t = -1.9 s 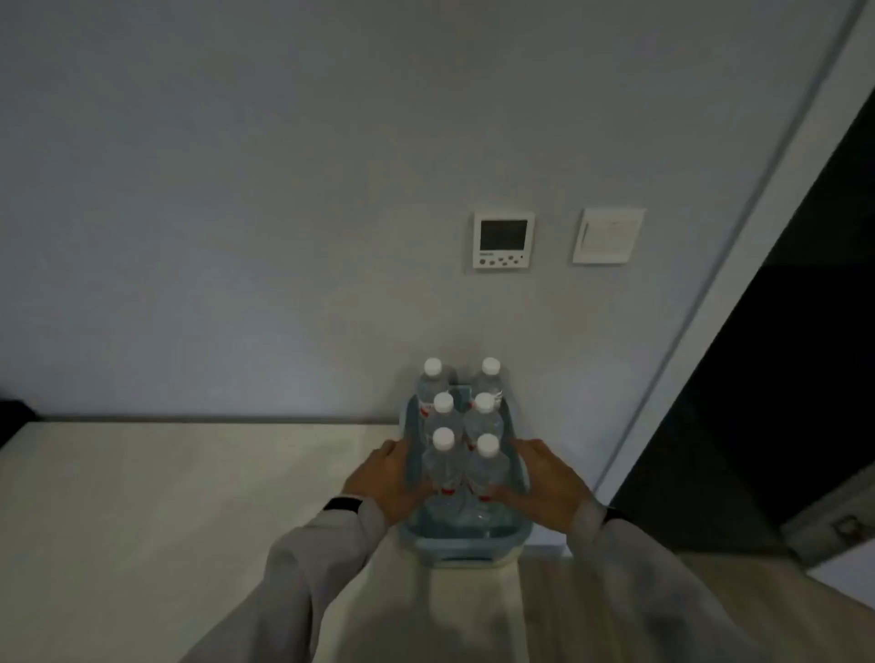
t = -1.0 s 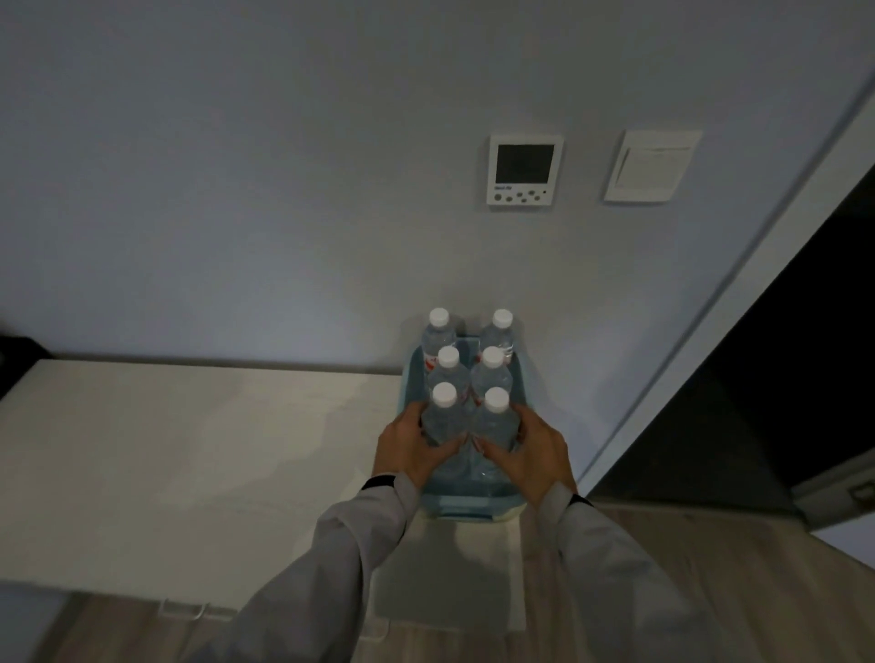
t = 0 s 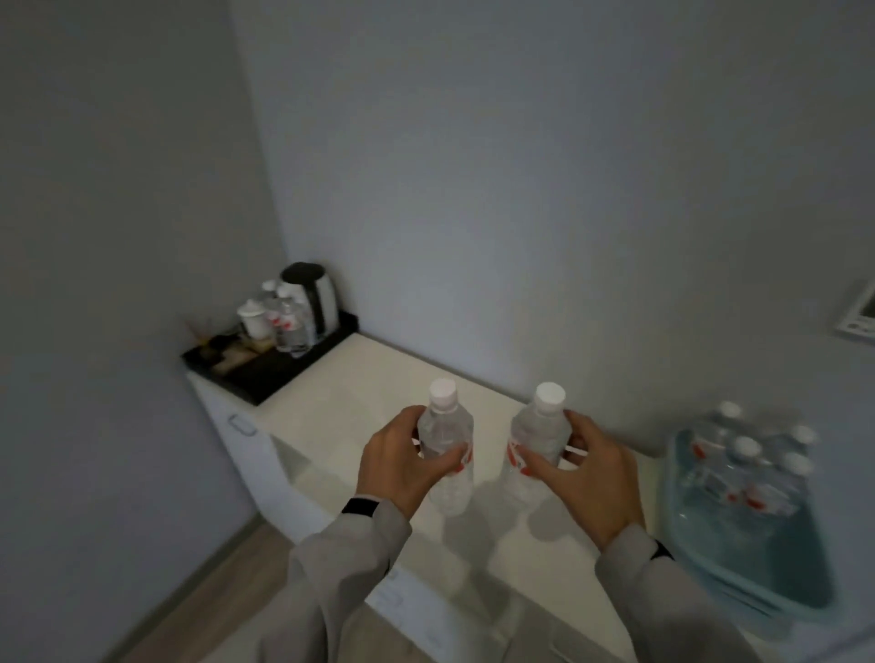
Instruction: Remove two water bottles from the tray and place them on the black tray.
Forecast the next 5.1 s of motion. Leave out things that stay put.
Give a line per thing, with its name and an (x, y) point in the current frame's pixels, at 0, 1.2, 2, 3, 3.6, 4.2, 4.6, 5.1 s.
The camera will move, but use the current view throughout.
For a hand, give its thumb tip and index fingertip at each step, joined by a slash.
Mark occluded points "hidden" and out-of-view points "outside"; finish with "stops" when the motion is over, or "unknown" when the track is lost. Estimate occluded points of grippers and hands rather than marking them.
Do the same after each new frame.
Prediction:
clear water bottle with white cap: (447, 448) (196, 309) (218, 304) (236, 308) (239, 311) stops
clear water bottle with white cap: (535, 444) (238, 301) (241, 309) (253, 315) stops
left hand: (467, 453)/(442, 421) (208, 309)/(199, 294) (225, 304)/(230, 295) (245, 309)/(246, 301) (245, 315)/(248, 302) (247, 313)/(249, 304) (247, 312)/(255, 302) (249, 311)/(259, 301)
right hand: (520, 457)/(546, 416) (231, 309)/(245, 287) (234, 310)/(258, 304) (245, 314)/(273, 313) (242, 318)/(269, 313) (246, 319)/(270, 315) stops

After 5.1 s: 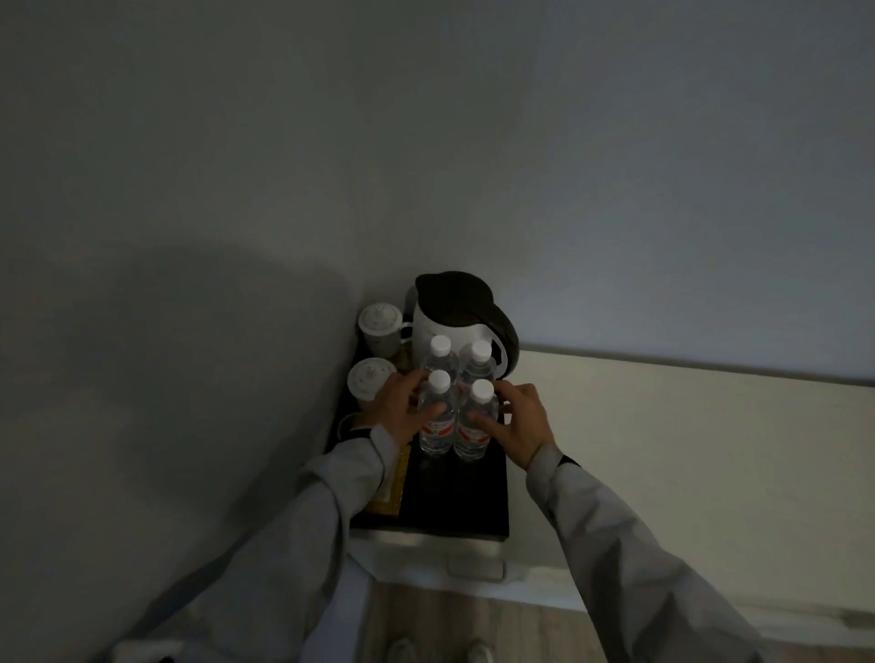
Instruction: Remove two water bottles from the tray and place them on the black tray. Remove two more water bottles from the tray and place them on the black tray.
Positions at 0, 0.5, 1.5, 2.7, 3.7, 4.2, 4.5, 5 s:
clear water bottle with white cap: (437, 414) (438, 415) (436, 416) (438, 416) (438, 416) (425, 410) (418, 407) (418, 407)
left hand: (445, 405)/(432, 374) (445, 406)/(434, 380) (441, 405)/(435, 378) (446, 404)/(435, 381) (445, 403)/(434, 380) (540, 387)/(520, 343) (803, 457)/(772, 374) outside
right hand: (471, 417)/(483, 387) (474, 409)/(485, 382) (473, 412)/(485, 384) (476, 413)/(486, 384) (477, 412)/(487, 385) (602, 426)/(624, 382) outside outside

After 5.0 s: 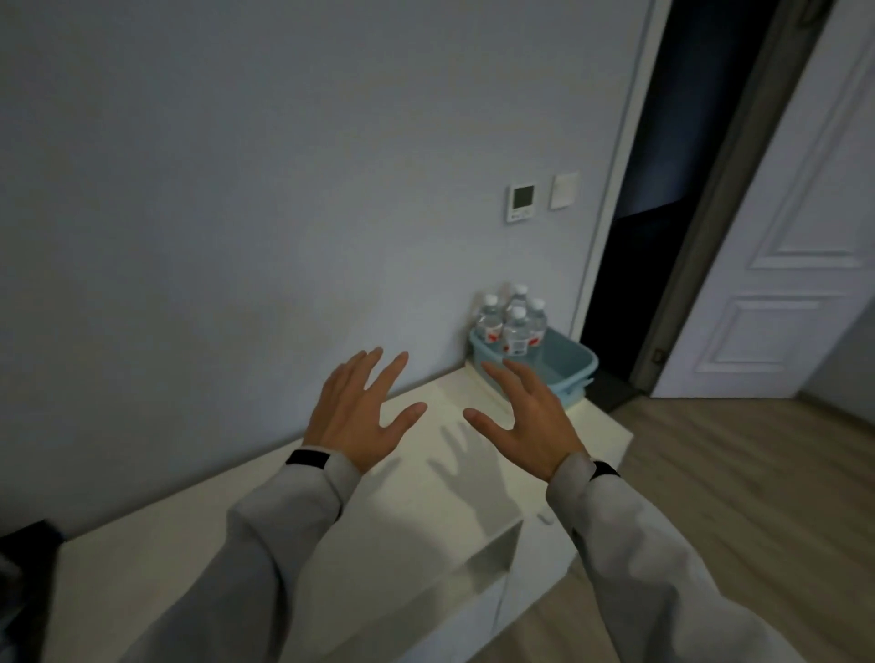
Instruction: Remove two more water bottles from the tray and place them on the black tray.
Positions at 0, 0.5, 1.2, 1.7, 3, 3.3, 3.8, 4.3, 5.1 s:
clear water bottle with white cap: (515, 338) (515, 338) (515, 338) (519, 335) (461, 353) (364, 479) outside outside outside
clear water bottle with white cap: (535, 328) (535, 328) (535, 328) (537, 325) (507, 321) (428, 406) (121, 617) outside outside
left hand: (420, 404)/(401, 352) (527, 313)/(508, 287) (545, 322)/(518, 309) (543, 320)/(511, 314) (493, 334)/(451, 324) (404, 452)/(344, 446) outside outside outside
right hand: (469, 410)/(487, 361) (564, 312)/(571, 286) (561, 312)/(557, 295) (538, 319)/(536, 303) (514, 320)/(504, 288) (436, 416)/(417, 369) (90, 659)/(66, 576) outside outside

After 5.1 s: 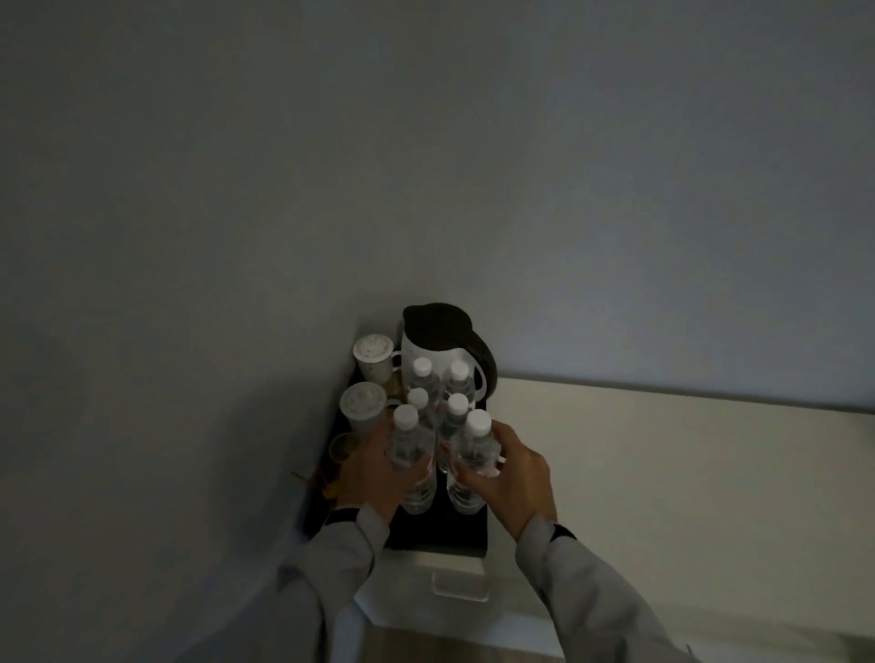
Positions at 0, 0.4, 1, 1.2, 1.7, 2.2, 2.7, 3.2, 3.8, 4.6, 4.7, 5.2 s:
clear water bottle with white cap: (472, 462) (455, 466) stops
left hand: (433, 457)/(404, 417) (426, 456)/(404, 424) (431, 466)/(412, 427) (429, 466)/(410, 429) (420, 472)/(406, 436) (418, 475)/(406, 433) (410, 470)/(403, 433) (407, 472)/(401, 431) (409, 468)/(403, 429) stops
right hand: (456, 463)/(479, 424) (437, 469)/(464, 432) (437, 475)/(462, 438) (436, 477)/(461, 438) (438, 477)/(468, 448) (451, 478)/(465, 443) (450, 473)/(464, 439) (446, 471)/(461, 436) (444, 470)/(467, 440) (443, 470)/(459, 436) stops

